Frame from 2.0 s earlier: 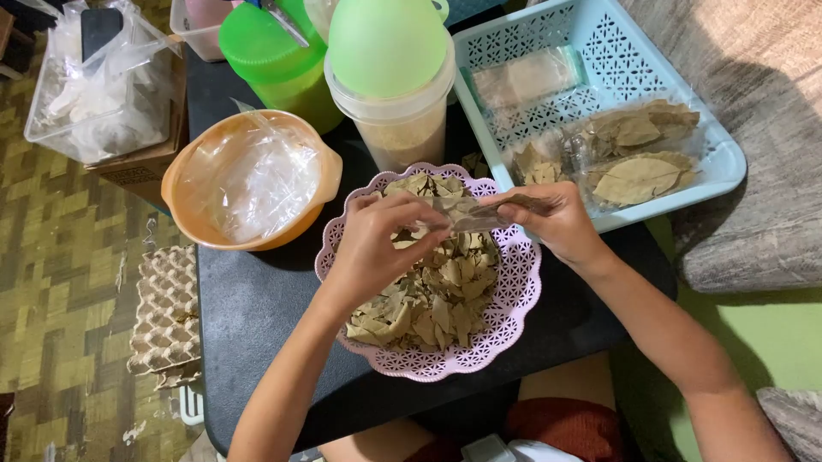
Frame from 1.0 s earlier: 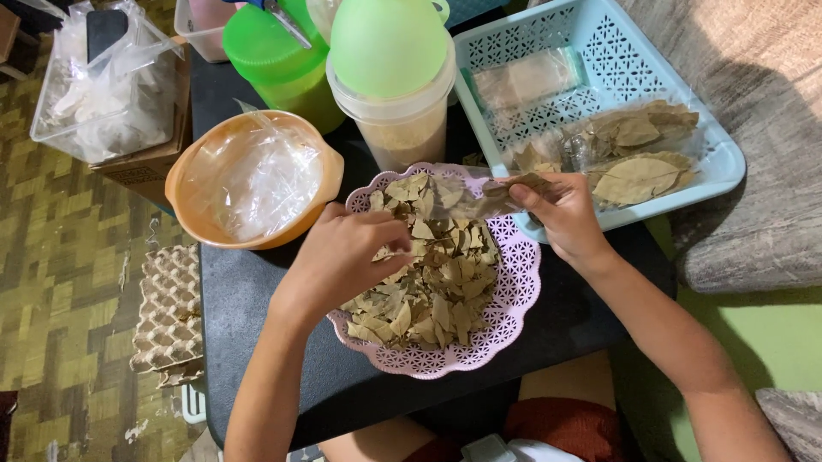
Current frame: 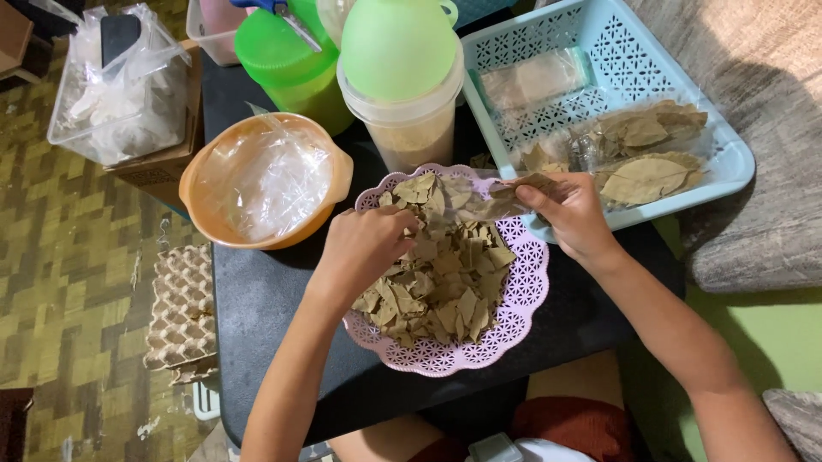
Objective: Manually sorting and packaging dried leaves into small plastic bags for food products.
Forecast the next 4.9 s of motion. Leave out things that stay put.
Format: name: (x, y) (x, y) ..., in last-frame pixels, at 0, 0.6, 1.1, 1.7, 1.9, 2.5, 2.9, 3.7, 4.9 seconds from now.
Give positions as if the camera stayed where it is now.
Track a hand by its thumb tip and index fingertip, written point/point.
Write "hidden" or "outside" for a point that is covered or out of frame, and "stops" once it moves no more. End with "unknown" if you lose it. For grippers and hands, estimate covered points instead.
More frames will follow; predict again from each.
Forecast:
small clear plastic bag of bay leaves: (498, 196) (491, 194) (458, 174) (479, 177) (481, 178) (475, 177) (472, 178) (475, 181) (466, 182)
broad dried bay leaf: hidden hidden hidden hidden hidden hidden hidden (364, 163) (426, 175)
left hand: (410, 245)/(408, 231) (326, 274)/(326, 237) (378, 243)/(373, 204) (445, 278)/(439, 235) (460, 307)/(464, 275) (411, 223)/(408, 202) (400, 220)/(396, 216) (368, 179)/(363, 132) (410, 180)/(407, 181)
right hand: (518, 191)/(514, 189) (515, 189)/(512, 191) (459, 171)/(454, 171) (490, 173)/(490, 170) (494, 173)/(493, 171) (490, 173)/(492, 176) (486, 173)/(488, 178) (488, 172)/(490, 183) (483, 183)/(483, 183)

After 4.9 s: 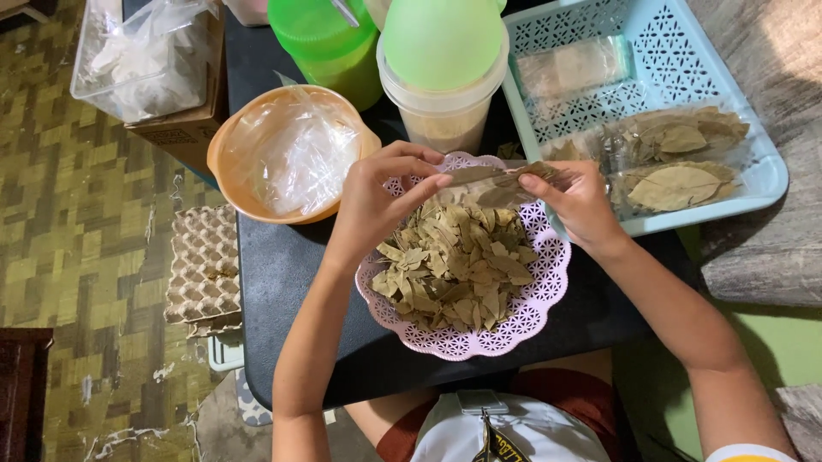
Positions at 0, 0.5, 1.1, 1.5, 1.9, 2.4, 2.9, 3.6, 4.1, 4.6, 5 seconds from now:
broad dried bay leaf: (467, 176) (486, 183) (497, 190) hidden hidden hidden hidden hidden hidden hidden hidden
pale dried bay leaf: hidden hidden hidden hidden hidden hidden hidden (434, 163) (456, 164) (428, 160) (433, 170)
left hand: (451, 180)/(448, 179) (471, 188)/(473, 184) (482, 196)/(485, 189) (466, 199)/(469, 193) (416, 203)/(418, 188) (410, 199)/(427, 172) (422, 183)/(424, 177) (430, 165)/(433, 156) (437, 182)/(436, 164) (413, 176)/(421, 149) (417, 161)/(416, 148)
right hand: (517, 182)/(517, 181) (509, 187)/(508, 188) (505, 194)/(507, 190) (512, 190)/(515, 188) (526, 180)/(525, 179) (529, 179)/(529, 178) stops

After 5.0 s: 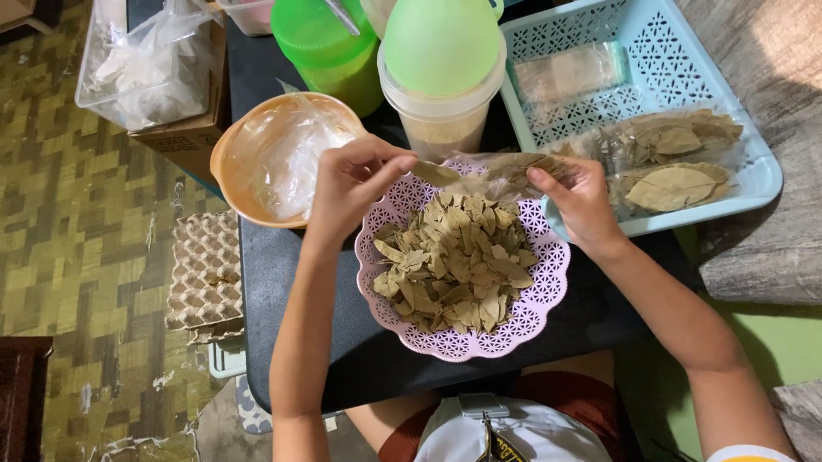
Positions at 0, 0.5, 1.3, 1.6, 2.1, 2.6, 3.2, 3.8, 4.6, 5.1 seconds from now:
pale dried bay leaf: (434, 172) (463, 184) (479, 188) (484, 187) (492, 188) hidden hidden hidden hidden hidden
left hand: (418, 164)/(417, 151) (435, 183)/(446, 170) (457, 186)/(454, 179) (453, 194)/(451, 190) (465, 192)/(465, 185) (442, 168)/(455, 173) (389, 229)/(393, 211) (456, 240)/(481, 207) (449, 212)/(469, 198) (446, 207)/(466, 186)

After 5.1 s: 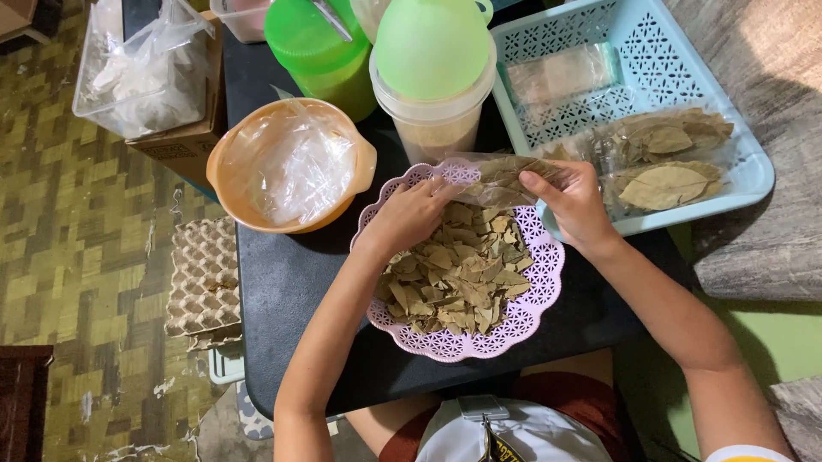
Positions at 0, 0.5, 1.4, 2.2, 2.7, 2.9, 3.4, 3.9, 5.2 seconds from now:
narrow dried bay leaf: hidden (461, 198) (426, 171) (434, 186) (451, 186) (451, 181) (476, 191) (487, 192) hidden
left hand: (440, 211)/(459, 190) (446, 218)/(446, 211) (401, 182)/(407, 175) (411, 184)/(413, 180) (429, 178)/(431, 174) (425, 174)/(428, 172) (449, 192)/(449, 185) (461, 200)/(461, 187) (456, 253)/(461, 243)
right hand: (516, 177)/(515, 174) (517, 178)/(516, 175) (520, 180)/(518, 179) (514, 185)/(512, 184) (512, 185)/(509, 186) (513, 183)/(511, 185) (510, 187)/(505, 189) (512, 186)/(508, 185) (521, 175)/(519, 175)

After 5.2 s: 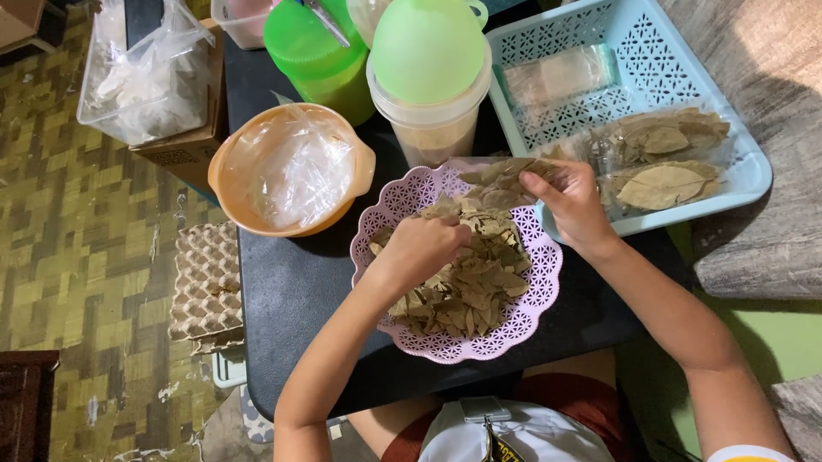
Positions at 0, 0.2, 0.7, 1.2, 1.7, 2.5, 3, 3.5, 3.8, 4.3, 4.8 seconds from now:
dried bay leaf sprig with stem: hidden hidden hidden hidden (410, 132) (441, 174) hidden hidden hidden (425, 164) (444, 173)
left hand: (455, 253)/(460, 243) (449, 254)/(456, 238) (438, 226)/(434, 222) (436, 227)/(442, 220) (388, 163)/(387, 150) (426, 186)/(426, 179) (424, 204)/(430, 192) (419, 241)/(430, 232) (392, 206)/(399, 198) (413, 187)/(415, 175) (427, 190)/(432, 179)

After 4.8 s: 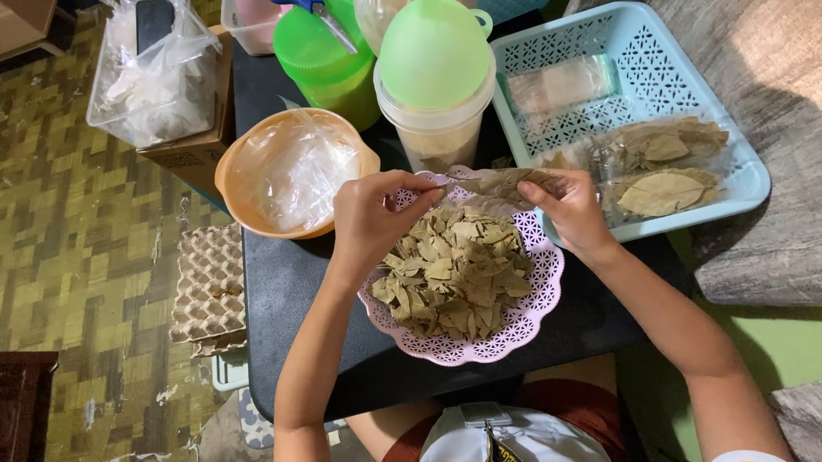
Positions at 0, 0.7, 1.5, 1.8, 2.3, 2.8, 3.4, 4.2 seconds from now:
small clear plastic bag of bay leaves: (505, 189) (503, 189) (501, 193) (500, 194) (501, 193) (499, 200) stops
dried bay leaf sprig with stem: (450, 176) (443, 172) (453, 176) (451, 179) (471, 192) hidden hidden hidden
left hand: (433, 193)/(437, 182) (433, 190)/(434, 184) (448, 188)/(436, 175) (445, 180)/(435, 161) (456, 202)/(448, 192) (447, 197)/(437, 197) (456, 207)/(448, 206) (459, 200)/(454, 188)
right hand: (520, 185)/(516, 183) (517, 186)/(515, 185) (514, 188)/(512, 187) (514, 187)/(512, 186) (513, 187)/(514, 186) (515, 193)/(514, 196) (505, 201)/(503, 203) (511, 196)/(509, 186)

